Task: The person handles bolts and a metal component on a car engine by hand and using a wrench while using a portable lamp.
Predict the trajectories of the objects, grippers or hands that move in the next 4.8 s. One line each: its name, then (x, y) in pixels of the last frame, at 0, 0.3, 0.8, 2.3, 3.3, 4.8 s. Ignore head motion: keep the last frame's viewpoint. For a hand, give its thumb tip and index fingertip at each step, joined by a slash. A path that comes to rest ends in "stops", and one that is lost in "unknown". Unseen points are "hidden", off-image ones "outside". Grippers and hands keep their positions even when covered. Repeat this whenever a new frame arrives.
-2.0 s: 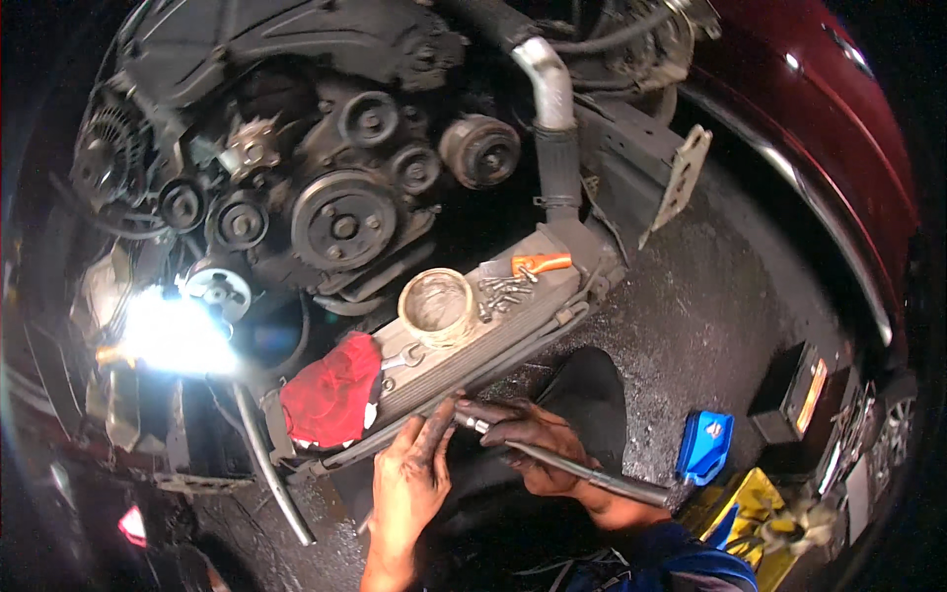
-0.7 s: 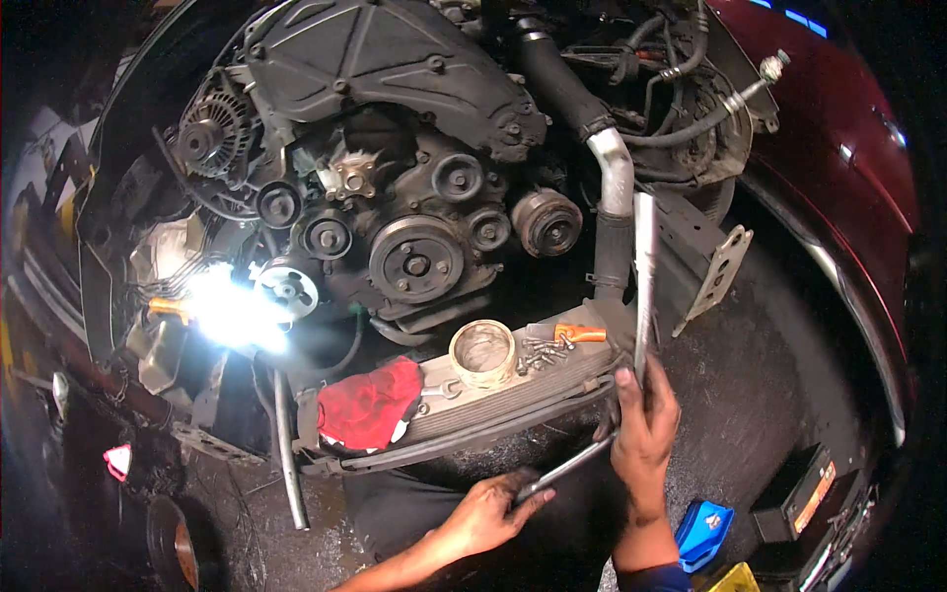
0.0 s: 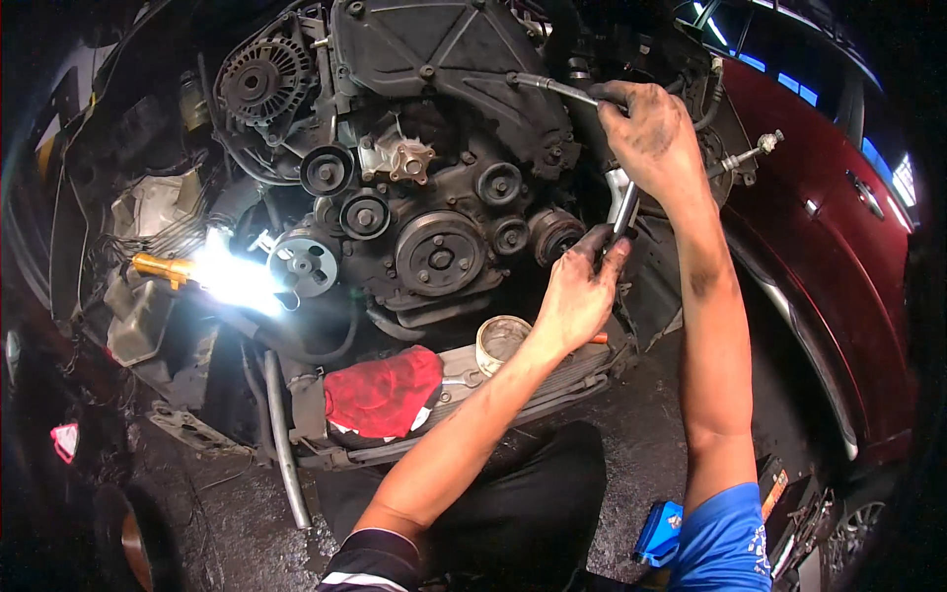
steel breaker bar wrench handle: (626, 204) (636, 197) (635, 164) (644, 175) (471, 505) (503, 552)
steel extension bar with socket: (570, 92) (553, 85) (524, 78) (549, 78) (534, 354) (660, 383)
left hand: (625, 244)/(614, 260) (642, 223)/(640, 221) (669, 191)/(669, 168) (632, 202)/(633, 264) (457, 505)/(425, 499) (488, 546)/(460, 538)
right hand: (610, 104)/(606, 90) (581, 100)/(577, 88) (558, 96)/(558, 94) (583, 66)/(582, 42) (562, 383)/(535, 371) (676, 411)/(650, 422)

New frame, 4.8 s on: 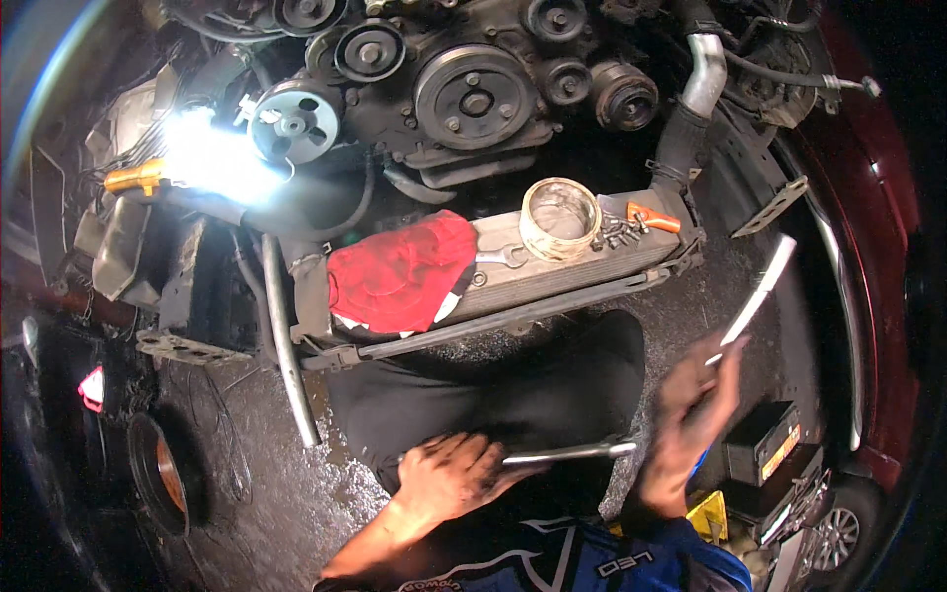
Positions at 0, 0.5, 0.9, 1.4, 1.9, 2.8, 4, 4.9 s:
steel breaker bar wrench handle: (525, 457) (389, 384) (357, 300) (361, 276) (356, 281) stops
steel extension bar with socket: (747, 311) (575, 266) (398, 271) (415, 279) (391, 288) stops
portable work lamp with orange handle: (200, 166) (200, 166) (200, 166) (200, 166) (200, 166) (181, 178) (156, 149) (374, 20)
left hand: (513, 472)/(482, 463) (370, 401)/(360, 373) (343, 322)/(340, 287) (362, 310)/(348, 269) (336, 316)/(317, 270) (144, 189)/(147, 165) (125, 203)/(117, 161) (336, 96)/(304, 4)
right hand: (748, 345)/(719, 351) (593, 314)/(593, 304) (434, 275)/(413, 249) (496, 299)/(495, 256) (514, 314)/(514, 281) (765, 138)/(765, 142) stops

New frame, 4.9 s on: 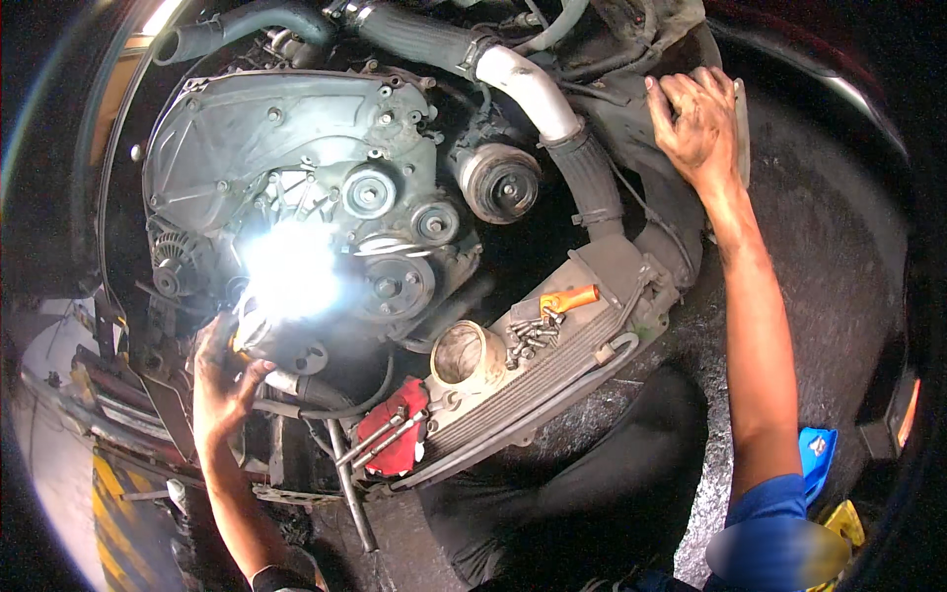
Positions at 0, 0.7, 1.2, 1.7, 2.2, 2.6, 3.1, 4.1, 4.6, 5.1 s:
portable work lamp with orange handle: (278, 293) (355, 286) (210, 252) (137, 312) (98, 331) (170, 383) (213, 412) (230, 406) stops
left hand: (270, 367)/(234, 318) (309, 349)/(289, 302) (189, 325)/(186, 293) (136, 378)/(132, 340) (105, 390)/(102, 366) (184, 429)/(163, 396) (220, 445)/(193, 416) (225, 436)/(199, 416) (227, 432)/(199, 418) (230, 431)/(204, 415)
right hand: (652, 85)/(664, 88) (648, 89)/(658, 96) (652, 92)/(665, 104) (665, 94)/(673, 97) (674, 89)/(683, 87) (682, 81)/(693, 78) (688, 74)/(703, 66) (617, 81)/(629, 46) (263, 241)/(228, 229) (277, 225)/(237, 209)

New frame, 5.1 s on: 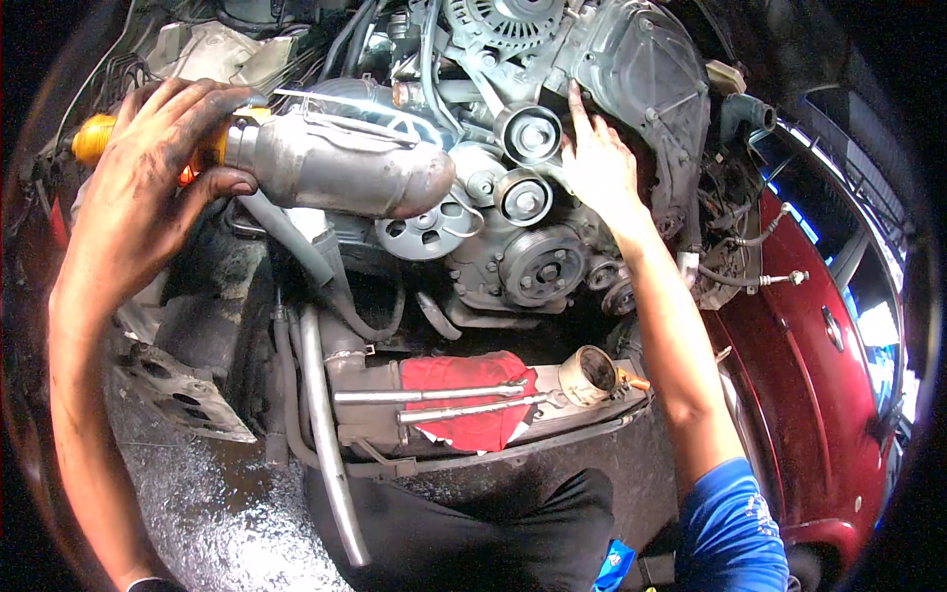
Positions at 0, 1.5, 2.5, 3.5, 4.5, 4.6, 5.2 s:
portable work lamp with orange handle: (303, 155) (276, 204) (266, 165) (355, 203) stops
left hand: (215, 180)/(233, 94) (237, 215)/(269, 152) (196, 160)/(231, 115) (477, 480)/(487, 450) (571, 396)/(577, 375) (573, 397)/(581, 374) (537, 453)/(551, 429)
right hand: (565, 138)/(577, 88) (657, 385)/(658, 373) (650, 410)/(646, 404) (632, 421)/(635, 411) (601, 457)/(612, 442) (607, 450)/(617, 436) (629, 390)/(625, 379)

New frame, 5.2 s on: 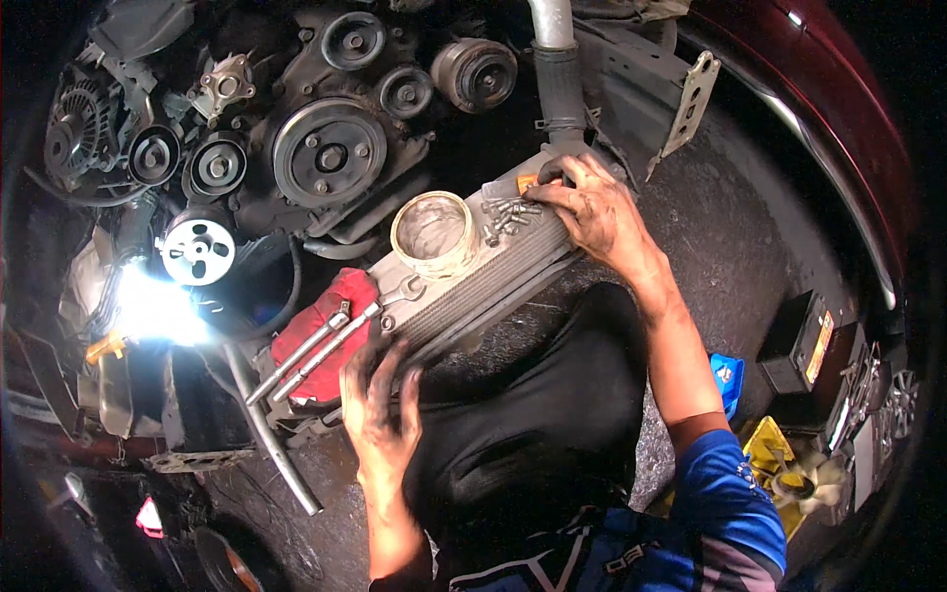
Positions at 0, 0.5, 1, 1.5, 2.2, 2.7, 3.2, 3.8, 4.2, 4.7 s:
off-white round plastic cup: (435, 234) (435, 234) (435, 234) (435, 234) (432, 234) (444, 280) (467, 332) (385, 247) (417, 232) (416, 238)
left hand: (408, 372)/(399, 345) (397, 415)/(390, 397) (407, 415)/(399, 393) (401, 417)/(391, 395) (427, 286)/(407, 241) (388, 321)/(380, 315) (470, 371)/(452, 349) (405, 283)/(386, 255) (438, 269)/(418, 235) (471, 280)/(465, 245)
right hand: (554, 203)/(534, 193) (541, 225)/(541, 201) (528, 235)/(513, 212) (571, 201)/(570, 180) (552, 249)/(559, 232) (474, 361)/(486, 300) (493, 388)/(500, 352) (514, 331)/(517, 301) (526, 324)/(526, 308) (547, 288)/(552, 268)

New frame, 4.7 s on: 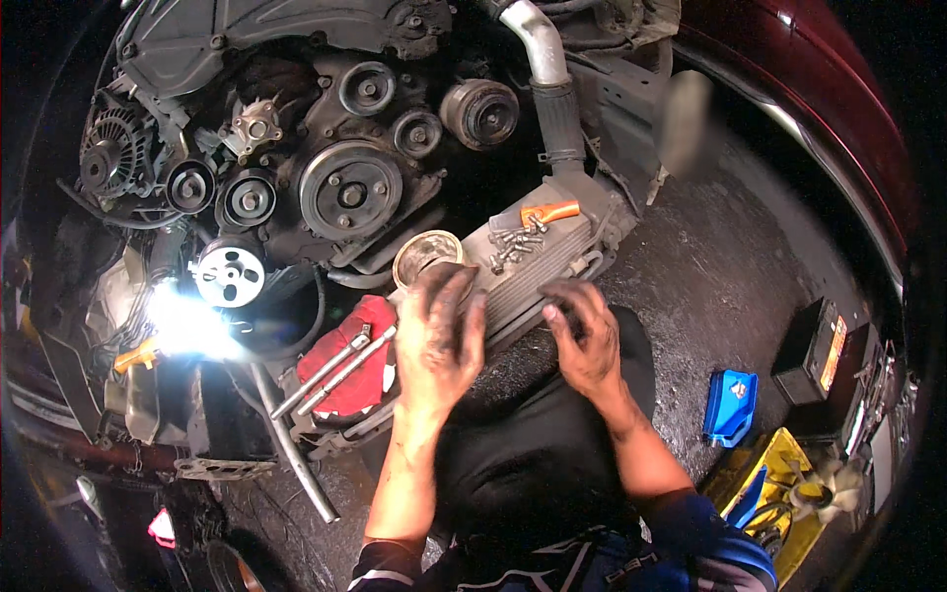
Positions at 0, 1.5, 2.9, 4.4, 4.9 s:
bunch of steel bolts: (515, 243) (504, 246) (711, 293) hidden hidden
left hand: (477, 303)/(470, 272) (450, 408)/(437, 387) (459, 404)/(442, 386) (360, 423)/(343, 401) (130, 436)/(118, 424)
right hand: (550, 310)/(554, 290) (491, 256)/(495, 241) (722, 272)/(716, 290) (694, 288)/(701, 268) (463, 219)/(455, 210)

